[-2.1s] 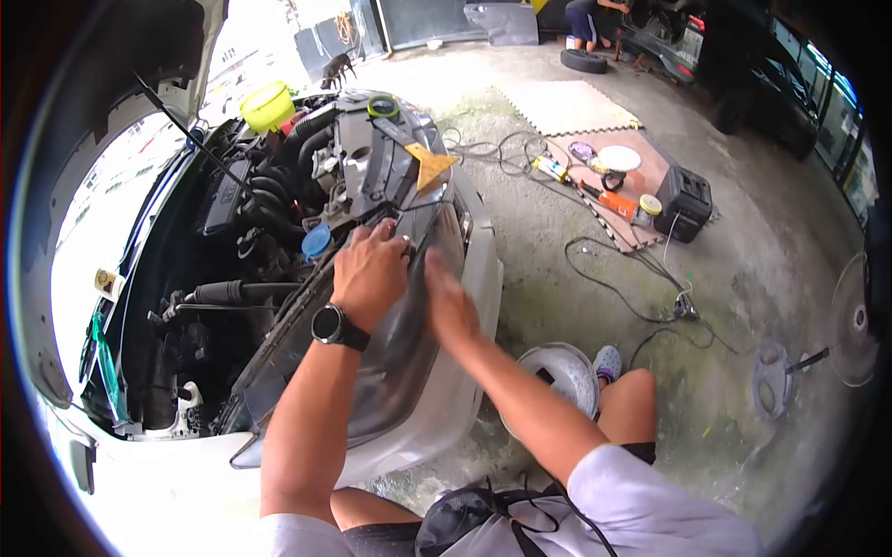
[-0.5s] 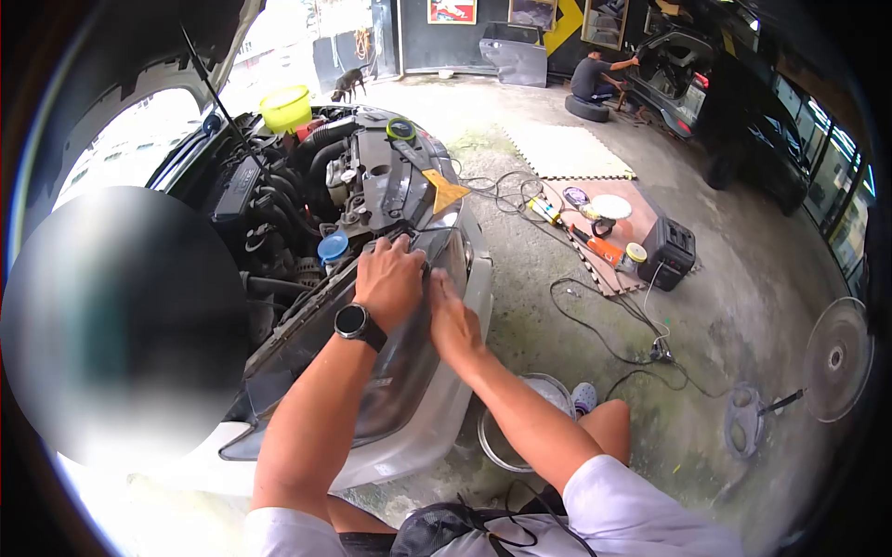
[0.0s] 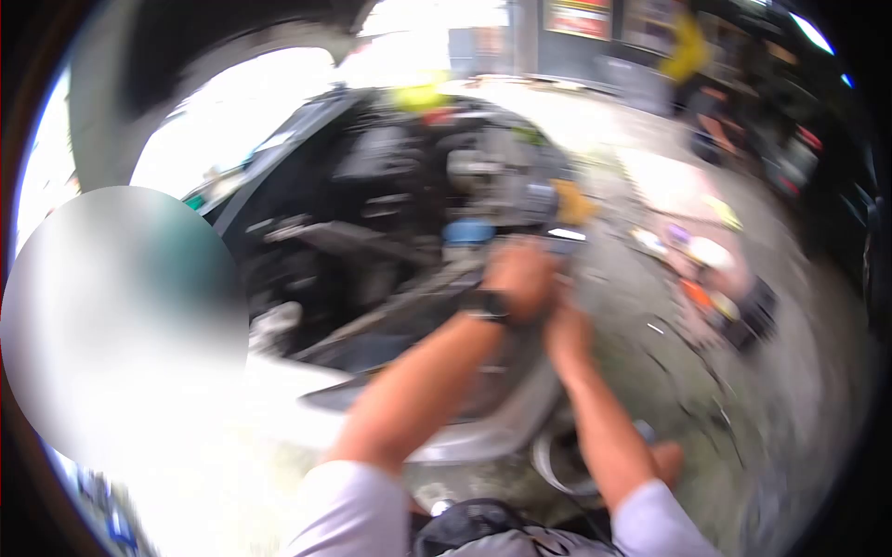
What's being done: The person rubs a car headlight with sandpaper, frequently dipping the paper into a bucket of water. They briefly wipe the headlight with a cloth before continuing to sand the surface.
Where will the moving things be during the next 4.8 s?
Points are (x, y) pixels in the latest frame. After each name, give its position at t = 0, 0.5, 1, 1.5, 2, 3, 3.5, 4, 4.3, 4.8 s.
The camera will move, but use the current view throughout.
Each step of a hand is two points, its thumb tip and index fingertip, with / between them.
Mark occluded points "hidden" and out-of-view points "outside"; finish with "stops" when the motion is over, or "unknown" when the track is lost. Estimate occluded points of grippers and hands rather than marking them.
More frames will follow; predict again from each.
left hand: (544, 275)/(541, 268) (547, 258)/(545, 256) (585, 234)/(580, 236) (579, 237)/(574, 238) (544, 258)/(541, 250) (548, 272)/(549, 259) (548, 276)/(551, 261) (551, 275)/(554, 261) stops
right hand: (560, 301)/(557, 282) (578, 299)/(576, 288) (534, 209)/(545, 208) (525, 245)/(529, 238) (554, 318)/(558, 289) (552, 306)/(561, 277) (563, 292)/(570, 261) (553, 312)/(565, 279) (561, 302)/(575, 269) (515, 317)/(566, 297)

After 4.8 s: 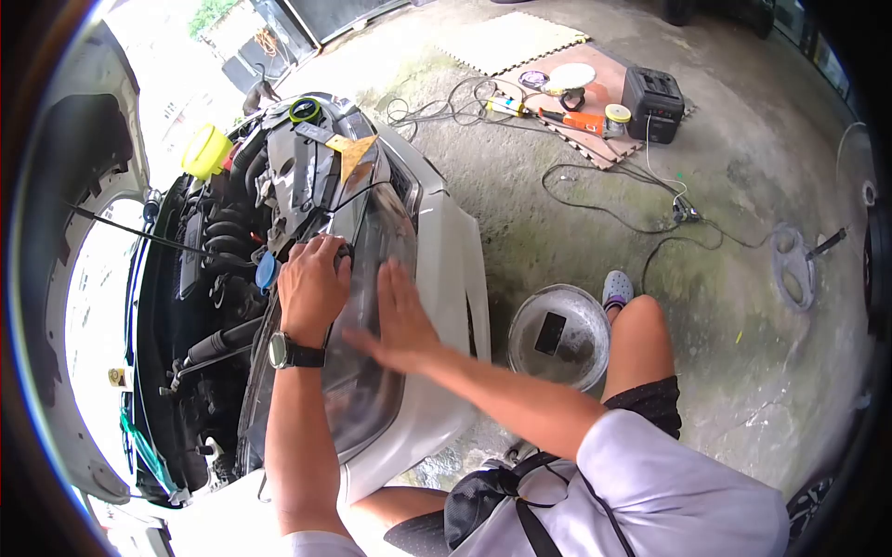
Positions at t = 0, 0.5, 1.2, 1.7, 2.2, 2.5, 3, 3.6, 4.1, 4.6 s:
small black sandpaper piece: hidden hidden (400, 274) (441, 301) (396, 343) (392, 306) (386, 272) (381, 246) (390, 249) (381, 262)
crumpled dark gray cloth: (341, 252) (340, 252) (332, 260) (326, 266) stops
left hand: (341, 255)/(337, 238) (338, 256)/(334, 240) (363, 256)/(351, 228) (423, 322)/(429, 300) (385, 351)/(391, 344) (378, 323)/(387, 307) (387, 309)/(402, 285) (381, 276)/(395, 247) (392, 275)/(398, 249) (381, 291)/(389, 262)
right hand: (350, 319)/(393, 255) (360, 306)/(391, 256) (387, 272)/(395, 255) (461, 274)/(444, 279) (595, 221)/(586, 224) (603, 208)/(593, 210) (605, 203)/(594, 206) (595, 203)/(584, 206) stops

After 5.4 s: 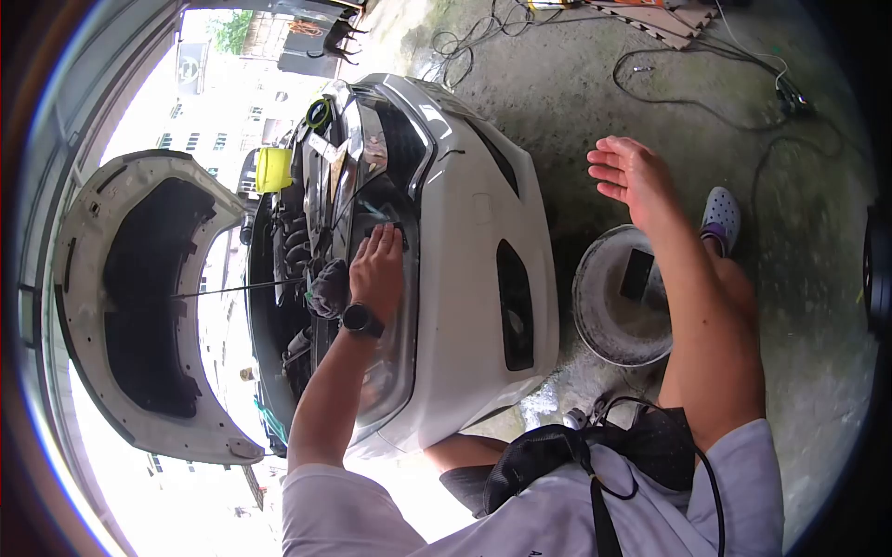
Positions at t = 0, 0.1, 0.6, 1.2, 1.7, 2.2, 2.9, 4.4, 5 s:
small black sandpaper piece: (389, 228) (386, 241) (391, 244) (390, 266) (361, 214) (365, 271) (375, 274) (375, 295) (379, 245)
left hand: (391, 252)/(395, 228) (390, 266)/(394, 242) (392, 267)/(399, 244) (394, 285)/(400, 260) (346, 219)/(345, 192) (379, 285)/(366, 250) (380, 299)/(375, 251) (392, 324)/(391, 295) (389, 280)/(392, 246)

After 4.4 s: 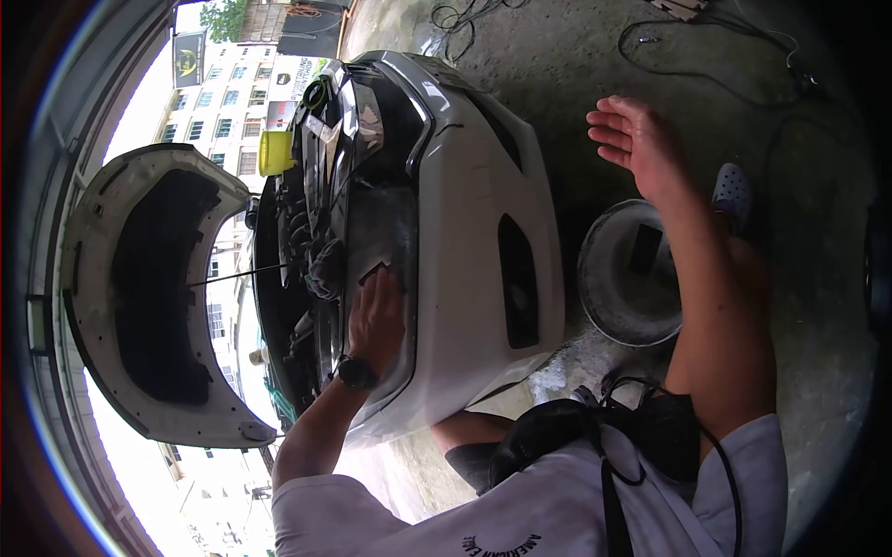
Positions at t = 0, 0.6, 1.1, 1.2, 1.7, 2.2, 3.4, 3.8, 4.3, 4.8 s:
small black sandpaper piece: (374, 274) (375, 224) (382, 223) (382, 246) (382, 242) (383, 239) (393, 194) (392, 226) (395, 221) (392, 211)
left hand: (391, 303)/(389, 274) (387, 259)/(389, 224) (395, 253)/(396, 221) (396, 270)/(398, 238) (396, 263)/(401, 233) (392, 264)/(402, 233) (396, 226)/(407, 197) (397, 251)/(406, 221) (399, 245)/(408, 214) (395, 238)/(405, 209)

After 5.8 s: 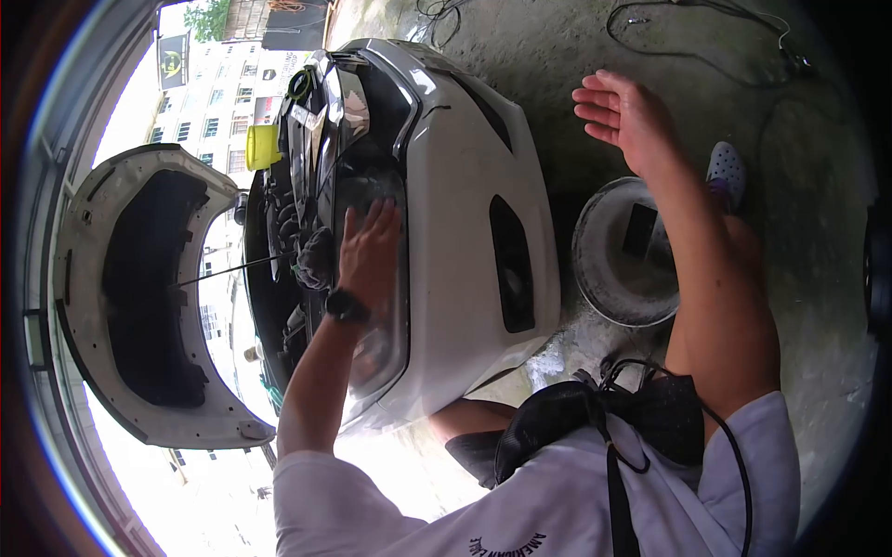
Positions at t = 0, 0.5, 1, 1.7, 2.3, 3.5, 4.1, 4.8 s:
small black sandpaper piece: (379, 207) (383, 203) (386, 215) (389, 188) (381, 220) (463, 200) hidden hidden
crumpled dark gray cloth: (315, 259) (315, 259) (315, 259) (315, 259) (315, 259) (315, 259) (319, 260) (333, 240)
left hand: (381, 234)/(394, 203) (383, 231)/(399, 200) (380, 245)/(398, 213) (383, 224)/(399, 192) (382, 252)/(395, 223) (471, 235)/(453, 200) (303, 291)/(289, 273) (322, 269)/(296, 246)

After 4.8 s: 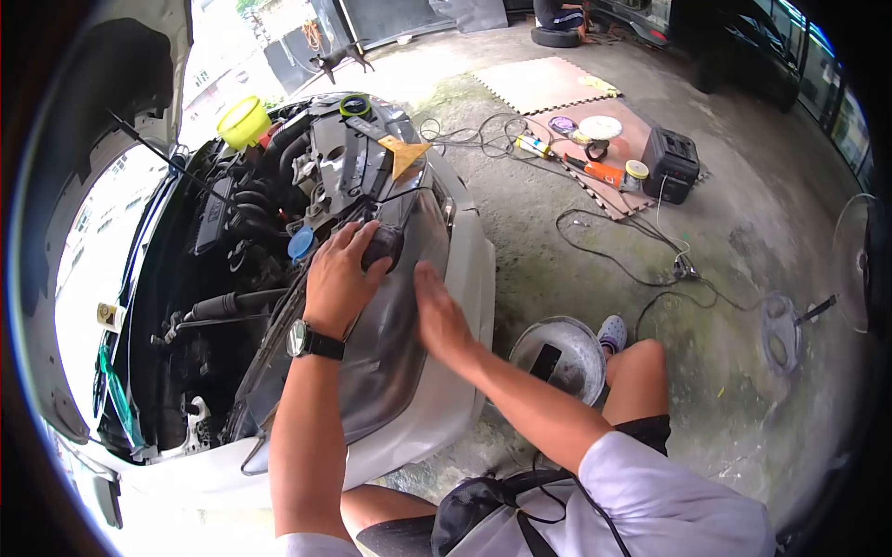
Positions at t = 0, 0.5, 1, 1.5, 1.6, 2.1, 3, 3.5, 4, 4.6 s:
left hand: (385, 261)/(373, 221) (388, 272)/(388, 219) (390, 275)/(392, 225) (386, 268)/(374, 240) (386, 257)/(378, 234) (396, 251)/(394, 228) stops
right hand: (432, 293)/(428, 257) (443, 266)/(438, 231) (436, 283)/(432, 244) (433, 271)/(434, 235) (429, 284)/(426, 247) (436, 262)/(434, 228) (430, 273)/(427, 235) (432, 258)/(433, 228) (425, 271)/(426, 234) (426, 265)/(425, 232)

